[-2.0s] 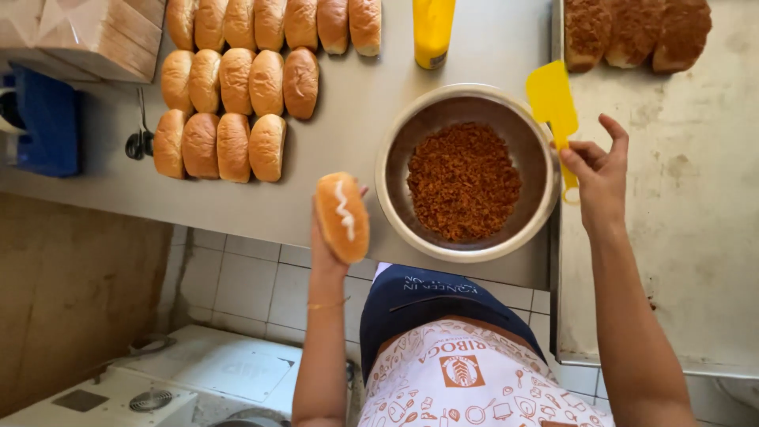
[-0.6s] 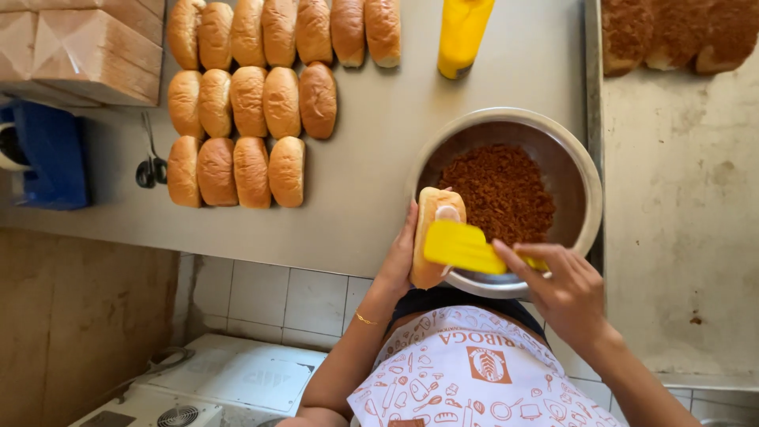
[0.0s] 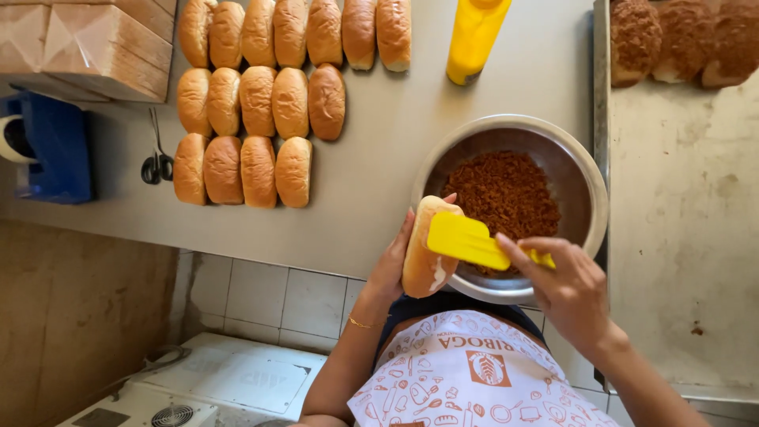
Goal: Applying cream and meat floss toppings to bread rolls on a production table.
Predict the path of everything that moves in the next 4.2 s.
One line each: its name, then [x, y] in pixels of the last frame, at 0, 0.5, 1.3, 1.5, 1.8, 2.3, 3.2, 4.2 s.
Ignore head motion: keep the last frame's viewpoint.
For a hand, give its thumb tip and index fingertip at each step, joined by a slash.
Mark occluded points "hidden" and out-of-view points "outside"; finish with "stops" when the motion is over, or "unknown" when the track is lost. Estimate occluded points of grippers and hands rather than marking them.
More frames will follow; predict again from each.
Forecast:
bread roll with cream topping: [429, 247] [420, 243] [425, 231] [427, 241] [424, 232] [422, 233] [432, 223] [419, 253]
yellow plastic spatula: [484, 247] [477, 274] [470, 269] [490, 235] [463, 288] [473, 245] [469, 261] [503, 235]
left hand: [411, 211]/[451, 198] [401, 209]/[440, 200] [404, 197]/[443, 204] [406, 202]/[444, 207] [404, 200]/[442, 200] [400, 198]/[437, 198] [408, 192]/[448, 203] [418, 216]/[451, 238]
right hand: [528, 259]/[502, 239] [528, 279]/[492, 266] [508, 280]/[486, 263] [521, 262]/[506, 235] [506, 296]/[476, 278] [520, 255]/[492, 240] [496, 261]/[473, 253] [529, 230]/[498, 227]

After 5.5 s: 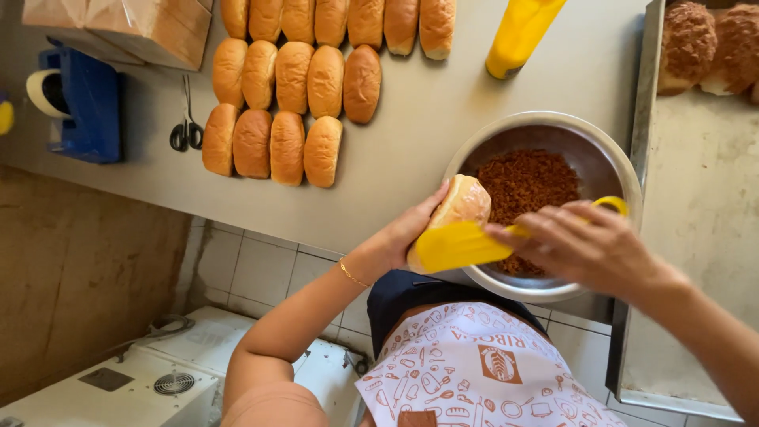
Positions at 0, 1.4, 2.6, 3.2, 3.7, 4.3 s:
bread roll with cream topping: [454, 217] [432, 250] [427, 239] [419, 229] [315, 225] [405, 201]
yellow plastic spatula: [497, 238] [525, 230] [496, 233] [523, 201] [407, 213] hidden
left hand: [447, 181]/[484, 210] [450, 213]/[478, 241] [439, 204]/[471, 219] [426, 203]/[459, 223] [292, 215]/[346, 172] [383, 165]/[415, 160]
right hand: [524, 232]/[492, 224] [546, 233]/[524, 220] [521, 233]/[494, 223] [549, 206]/[542, 193] [405, 236]/[399, 220] [520, 234]/[510, 215]

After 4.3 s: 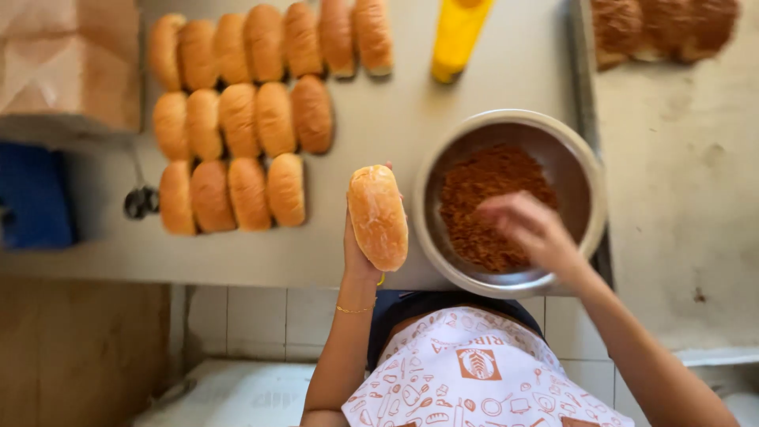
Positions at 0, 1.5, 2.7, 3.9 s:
bread roll with cream topping: [378, 217] [490, 216] [517, 229] [514, 239]
left hand: [348, 187]/[380, 174] [468, 187]/[494, 192] [499, 199]/[528, 208] [500, 199]/[524, 212]
right hand: [497, 227]/[484, 209] [552, 215]/[544, 205] [543, 211]/[539, 205] [528, 199]/[541, 149]

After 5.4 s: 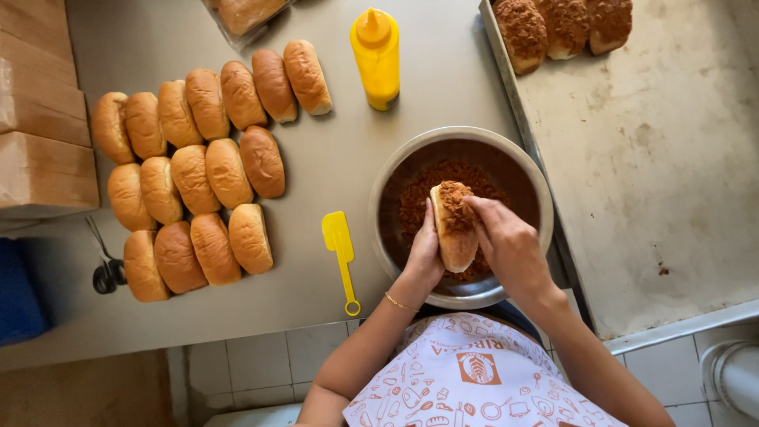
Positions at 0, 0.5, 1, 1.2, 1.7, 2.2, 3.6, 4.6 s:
bread roll with cream topping: [454, 225] [451, 222] [454, 226] [453, 224] [451, 221] [450, 217] [460, 223] [456, 209]
left hand: [427, 197]/[454, 204] [426, 194]/[453, 202] [425, 200]/[455, 201] [427, 198]/[457, 199] [423, 196]/[452, 197] [420, 195]/[450, 197] [430, 199]/[461, 197] [423, 187]/[451, 187]
right hand: [476, 223]/[465, 200] [468, 234]/[464, 225] [481, 215]/[461, 205] [476, 222]/[467, 215] [476, 217]/[461, 205] [468, 227]/[456, 210] [485, 207]/[476, 201] [464, 235]/[459, 234]

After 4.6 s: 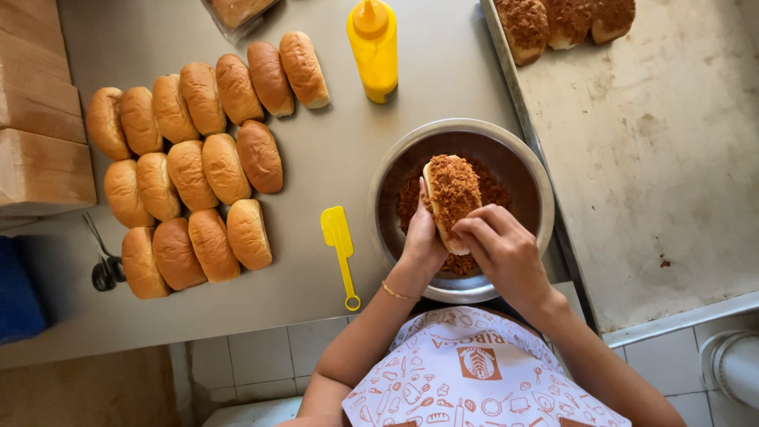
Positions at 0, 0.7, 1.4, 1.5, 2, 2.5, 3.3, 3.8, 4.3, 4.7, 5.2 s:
right hand: [460, 230]/[455, 228] [436, 235]/[469, 170] [467, 214]/[500, 153] [496, 187]/[509, 166] [483, 239]/[477, 224] [480, 223]/[458, 198] [466, 214]/[455, 206] [459, 233]/[456, 227] [450, 223]/[482, 203] [457, 212]/[491, 186] [442, 206]/[482, 172]

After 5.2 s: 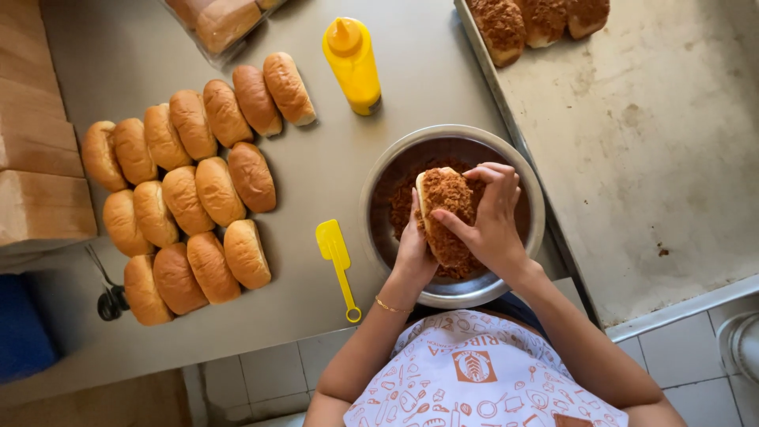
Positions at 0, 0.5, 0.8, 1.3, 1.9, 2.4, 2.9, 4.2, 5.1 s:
bread roll with cream topping: [447, 216] [443, 223] [430, 223] [434, 227] [441, 229] [447, 234] [448, 231] [454, 236] [447, 227]
left hand: [410, 193]/[443, 193] [409, 198]/[439, 198] [404, 202]/[432, 201] [406, 207]/[433, 203] [413, 211]/[432, 196] [420, 208]/[442, 202] [419, 205]/[444, 202] [433, 205]/[456, 207] [424, 193]/[459, 204]
right hand: [431, 213]/[468, 177] [448, 201]/[469, 169] [467, 238]/[463, 213] [479, 214]/[478, 203] [475, 206]/[467, 195] [466, 204]/[461, 197] [461, 214]/[458, 203] [439, 214]/[450, 148] [438, 203]/[458, 138]

